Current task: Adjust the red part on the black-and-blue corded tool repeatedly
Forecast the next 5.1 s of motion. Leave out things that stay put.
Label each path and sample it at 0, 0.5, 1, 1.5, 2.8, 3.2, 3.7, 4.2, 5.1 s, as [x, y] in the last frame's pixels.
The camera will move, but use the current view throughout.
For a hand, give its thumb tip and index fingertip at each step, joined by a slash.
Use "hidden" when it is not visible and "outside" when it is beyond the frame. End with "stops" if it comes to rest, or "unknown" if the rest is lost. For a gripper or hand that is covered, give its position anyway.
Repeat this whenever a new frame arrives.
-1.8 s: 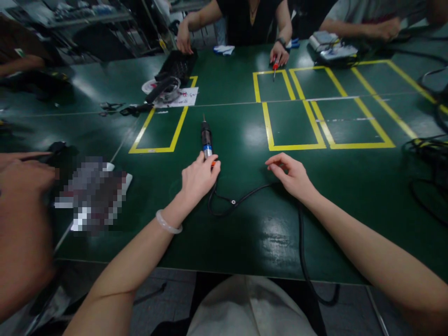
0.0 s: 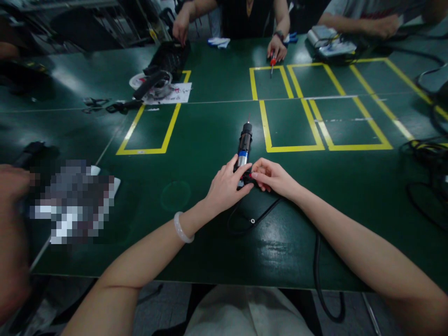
black-and-blue corded electric screwdriver: [244, 154] [243, 154] [243, 154] [244, 154] [193, 145] [146, 134] [142, 133] [165, 144] [246, 154]
left hand: [251, 185]/[250, 165] [251, 185]/[250, 165] [250, 185]/[250, 164] [250, 185]/[250, 166] [200, 170]/[198, 161] [157, 147]/[155, 143] [157, 148]/[148, 137] [175, 160]/[172, 151] [248, 184]/[249, 160]
right hand: [250, 175]/[254, 174] [251, 178]/[253, 178] [251, 182]/[253, 181] [252, 181]/[254, 180] [259, 171]/[257, 170] [259, 172]/[258, 172] [259, 173]/[256, 172] [257, 173]/[255, 173] [253, 184]/[248, 180]

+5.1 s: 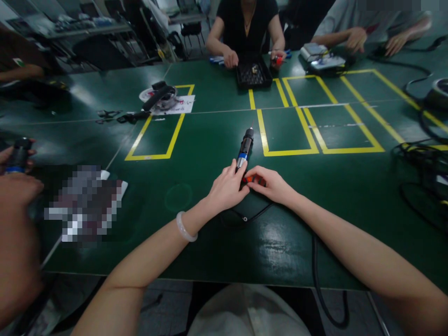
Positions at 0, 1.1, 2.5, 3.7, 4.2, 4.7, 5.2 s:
black-and-blue corded electric screwdriver: [243, 157] [243, 156] [243, 157] [236, 158] [176, 145] [164, 142] [151, 138]
left hand: [245, 185]/[246, 162] [247, 186]/[248, 166] [247, 186]/[249, 167] [238, 184]/[238, 173] [181, 164]/[179, 156] unknown
right hand: [250, 184]/[246, 180] [251, 181]/[251, 174] [249, 181]/[253, 178] [257, 175]/[253, 171] [256, 175]/[254, 172] stops

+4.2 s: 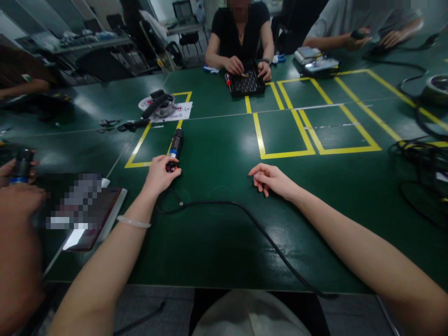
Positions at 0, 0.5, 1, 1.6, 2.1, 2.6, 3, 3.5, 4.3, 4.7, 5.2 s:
black-and-blue corded electric screwdriver: [174, 151] [162, 148] [150, 146] [209, 160] [241, 162] stops
right hand: [253, 178]/[251, 176] [254, 178]/[251, 178] [252, 179]/[251, 178] [250, 181]/[247, 179] [246, 188]/[242, 184] [246, 179]/[250, 186] [246, 177]/[251, 186] [247, 187]/[243, 185] [245, 189]/[249, 185] stops

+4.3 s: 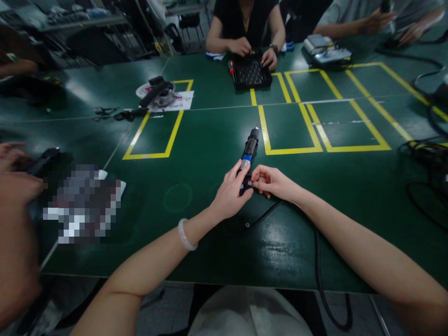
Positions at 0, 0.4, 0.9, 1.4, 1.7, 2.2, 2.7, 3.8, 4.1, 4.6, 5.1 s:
black-and-blue corded electric screwdriver: [247, 158] [247, 158] [246, 158] [246, 157] [242, 159] [189, 149] [145, 139] [160, 145] [201, 155] [245, 158] [245, 158]
left hand: [251, 189]/[251, 165] [251, 189]/[251, 165] [254, 189]/[252, 170] [254, 183]/[252, 173] [244, 184]/[246, 174] [194, 170]/[194, 162] [157, 154]/[154, 148] [173, 159]/[169, 154] [213, 173]/[210, 164] [251, 182]/[248, 162] [250, 189]/[246, 164]
right hand: [250, 186]/[254, 182] [250, 185]/[253, 183] [251, 186]/[253, 182] [253, 182]/[251, 181] [256, 177]/[255, 174] [257, 174]/[256, 173] [256, 175]/[256, 174] [254, 175]/[253, 175] [258, 168]/[258, 174] [253, 183]/[247, 177] [254, 175]/[259, 179]

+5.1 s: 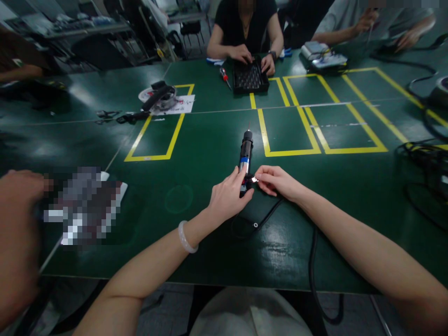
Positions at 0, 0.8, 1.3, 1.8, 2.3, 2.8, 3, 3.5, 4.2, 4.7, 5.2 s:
black-and-blue corded electric screwdriver: [245, 160] [244, 160] [245, 160] [245, 159] [246, 160] [232, 159] [206, 154] [151, 141] [150, 143] [197, 154] [245, 160]
left hand: [250, 190]/[246, 165] [250, 189]/[246, 166] [250, 189]/[247, 166] [256, 190]/[249, 168] [256, 184]/[253, 165] [238, 183]/[237, 167] [211, 174]/[211, 161] [162, 155]/[155, 144] [158, 151]/[148, 142] [205, 171]/[196, 154] [253, 185]/[246, 161]
right hand: [254, 176]/[259, 180] [254, 184]/[255, 182] [254, 187]/[254, 183] [254, 186]/[255, 181] [260, 184]/[254, 174] [260, 175]/[256, 169] [260, 174]/[256, 168] [259, 175]/[256, 170] [258, 176]/[256, 175] [259, 173]/[255, 173] [252, 187]/[248, 181]

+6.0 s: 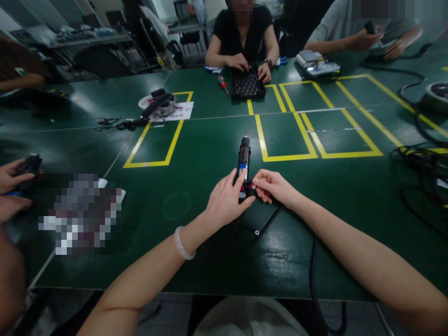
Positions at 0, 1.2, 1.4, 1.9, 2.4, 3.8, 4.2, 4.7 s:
black-and-blue corded electric screwdriver: [243, 166] [243, 166] [243, 166] [243, 166] [243, 166] hidden [146, 145] [146, 146]
right hand: [252, 180]/[257, 184] [251, 192]/[253, 186] [251, 193]/[254, 188] [250, 193]/[254, 189] [259, 195]/[253, 184] [257, 183]/[253, 177] stops

